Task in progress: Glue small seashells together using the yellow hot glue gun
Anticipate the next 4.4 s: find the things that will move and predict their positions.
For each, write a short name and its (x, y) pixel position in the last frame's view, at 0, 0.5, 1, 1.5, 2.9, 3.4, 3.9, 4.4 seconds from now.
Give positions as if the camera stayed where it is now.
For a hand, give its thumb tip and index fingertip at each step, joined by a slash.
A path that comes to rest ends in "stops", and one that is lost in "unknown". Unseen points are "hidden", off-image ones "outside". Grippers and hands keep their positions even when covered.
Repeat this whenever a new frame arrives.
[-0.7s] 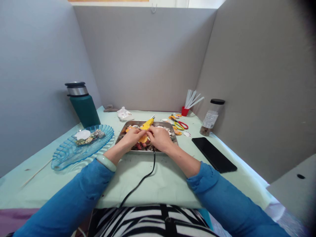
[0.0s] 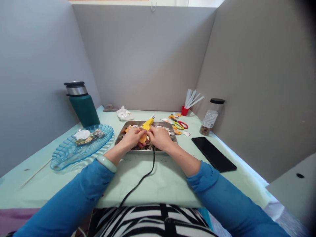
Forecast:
yellow hot glue gun: (147, 126) (147, 126) (147, 126) (148, 128) hidden (158, 124) stops
orange seashell cluster: (146, 134) (145, 132) (144, 133) (141, 132) (138, 129) stops
left hand: (148, 131)/(147, 136) (147, 131)/(146, 133) (145, 131)/(145, 133) (143, 128)/(144, 130) (145, 128)/(143, 129) stops
right hand: (148, 132)/(149, 135) (148, 132)/(148, 135) (147, 131)/(148, 135) (152, 128)/(154, 130) unknown

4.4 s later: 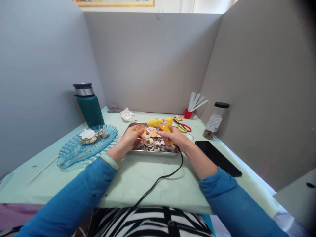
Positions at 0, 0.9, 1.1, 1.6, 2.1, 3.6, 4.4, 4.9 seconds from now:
right hand: (156, 132)/(166, 137) (155, 134)/(162, 137) (155, 133)/(164, 137) (156, 133)/(164, 137) (155, 133)/(164, 136) (157, 132)/(165, 135) (161, 134)/(164, 130) (156, 128)/(158, 130)

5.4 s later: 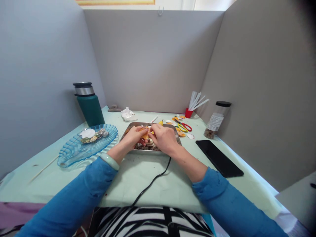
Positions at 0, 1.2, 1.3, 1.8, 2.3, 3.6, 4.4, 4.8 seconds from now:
right hand: (150, 133)/(151, 131) (154, 132)/(154, 134) (153, 132)/(154, 135) (153, 133)/(154, 135) (152, 133)/(153, 136) (151, 134)/(152, 140) stops

